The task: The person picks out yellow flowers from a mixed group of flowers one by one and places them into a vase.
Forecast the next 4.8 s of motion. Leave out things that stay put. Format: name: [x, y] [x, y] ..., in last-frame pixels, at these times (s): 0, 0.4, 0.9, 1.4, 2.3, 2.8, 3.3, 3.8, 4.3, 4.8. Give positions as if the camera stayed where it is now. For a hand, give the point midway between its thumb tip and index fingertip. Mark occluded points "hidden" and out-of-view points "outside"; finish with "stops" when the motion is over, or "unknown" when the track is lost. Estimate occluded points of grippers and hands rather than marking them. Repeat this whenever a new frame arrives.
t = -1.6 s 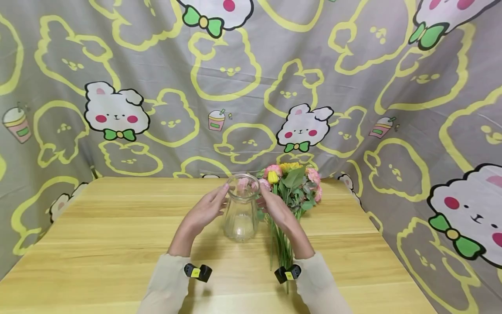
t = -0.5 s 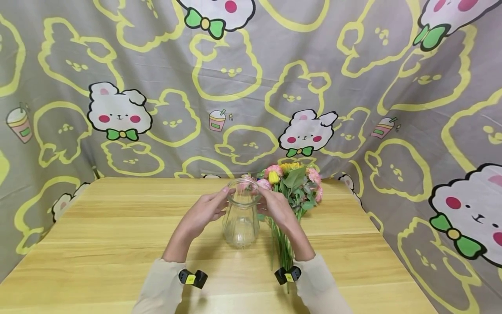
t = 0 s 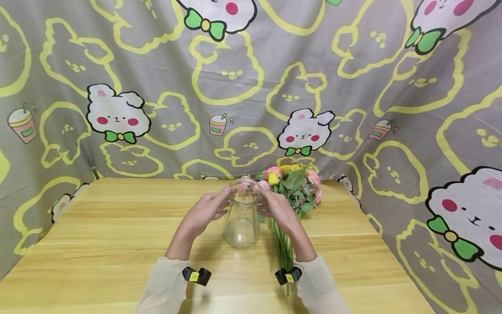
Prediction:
yellow sunflower: [293, 181] [293, 181] [293, 181] [293, 181] [293, 181] [293, 181] [293, 180] [294, 175] [293, 167] [290, 138]
right hand: [256, 191] [258, 190] [258, 190] [259, 191] [287, 203] [285, 207] [285, 206] [286, 201] [285, 193] [286, 164]

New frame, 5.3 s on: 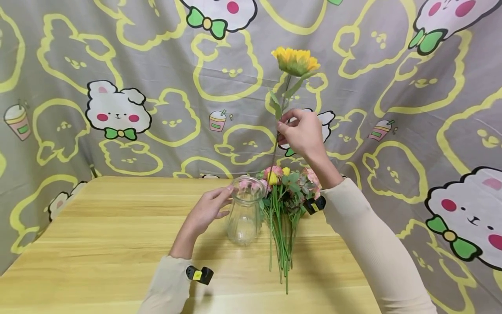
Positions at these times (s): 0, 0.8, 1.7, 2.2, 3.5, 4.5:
yellow sunflower: [285, 94] [267, 117] [247, 154] [242, 159] [237, 160] [237, 160]
right hand: [278, 123] [260, 145] [245, 176] [243, 183] [259, 167] [279, 209]

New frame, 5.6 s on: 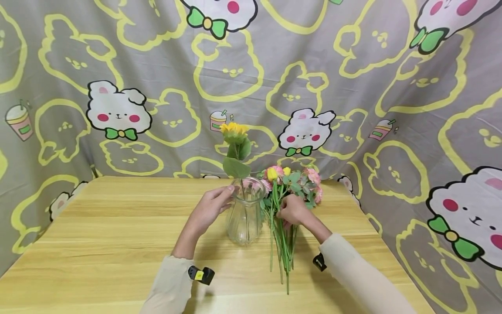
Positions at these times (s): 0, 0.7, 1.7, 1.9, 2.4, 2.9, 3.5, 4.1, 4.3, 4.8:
yellow tulip: [275, 197] [274, 161] [274, 107] [271, 112] [259, 141] [254, 153] [254, 162] [252, 170] stops
right hand: [281, 218] [277, 178] [271, 131] [267, 137] [257, 162] [252, 172] [250, 181] [251, 183] [252, 180] [264, 169]

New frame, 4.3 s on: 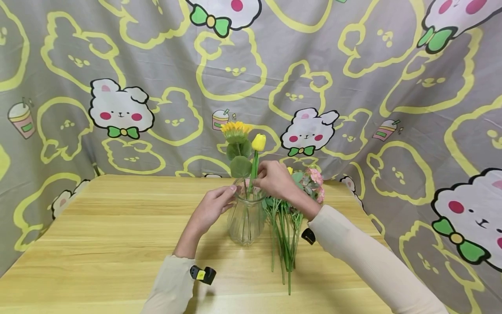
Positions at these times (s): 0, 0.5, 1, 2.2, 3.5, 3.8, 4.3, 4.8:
pink flower sprig with leaves: [278, 178] [278, 178] [278, 178] [284, 184] [293, 175] [310, 179] [315, 191] [313, 192]
right hand: [254, 180] [267, 169] [277, 193] [276, 213] [291, 197] [305, 201] [311, 213] [310, 218]

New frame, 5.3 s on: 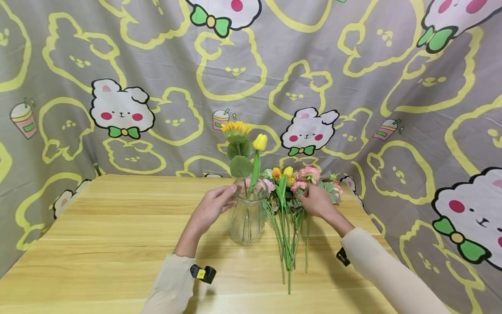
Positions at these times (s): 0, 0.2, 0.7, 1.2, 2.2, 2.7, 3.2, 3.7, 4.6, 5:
yellow tulip: [282, 192] [282, 192] [282, 192] [282, 192] [283, 180] [286, 150] [285, 113] [269, 122] [250, 158] [252, 164]
right hand: [303, 201] [293, 202] [281, 214] [282, 216] [287, 198] [287, 167] [282, 134] [266, 145] [251, 185] [250, 184]

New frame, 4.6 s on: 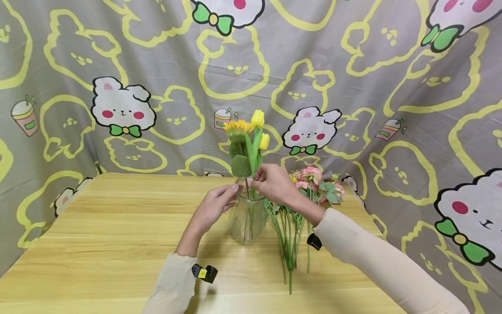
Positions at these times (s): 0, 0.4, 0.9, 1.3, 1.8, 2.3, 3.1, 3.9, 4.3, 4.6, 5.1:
yellow tulip: [253, 157] [254, 163] [255, 164] [264, 163] [268, 167] stops
orange tulip: [283, 191] [283, 191] [283, 191] [283, 191] [283, 191] [283, 191] [284, 193] [283, 193] [287, 186] [288, 178] [297, 160]
right hand: [253, 185] [252, 184] [257, 174] [266, 173] [276, 177] [288, 191] [287, 213] [291, 212] [296, 206] [296, 199] [301, 179]

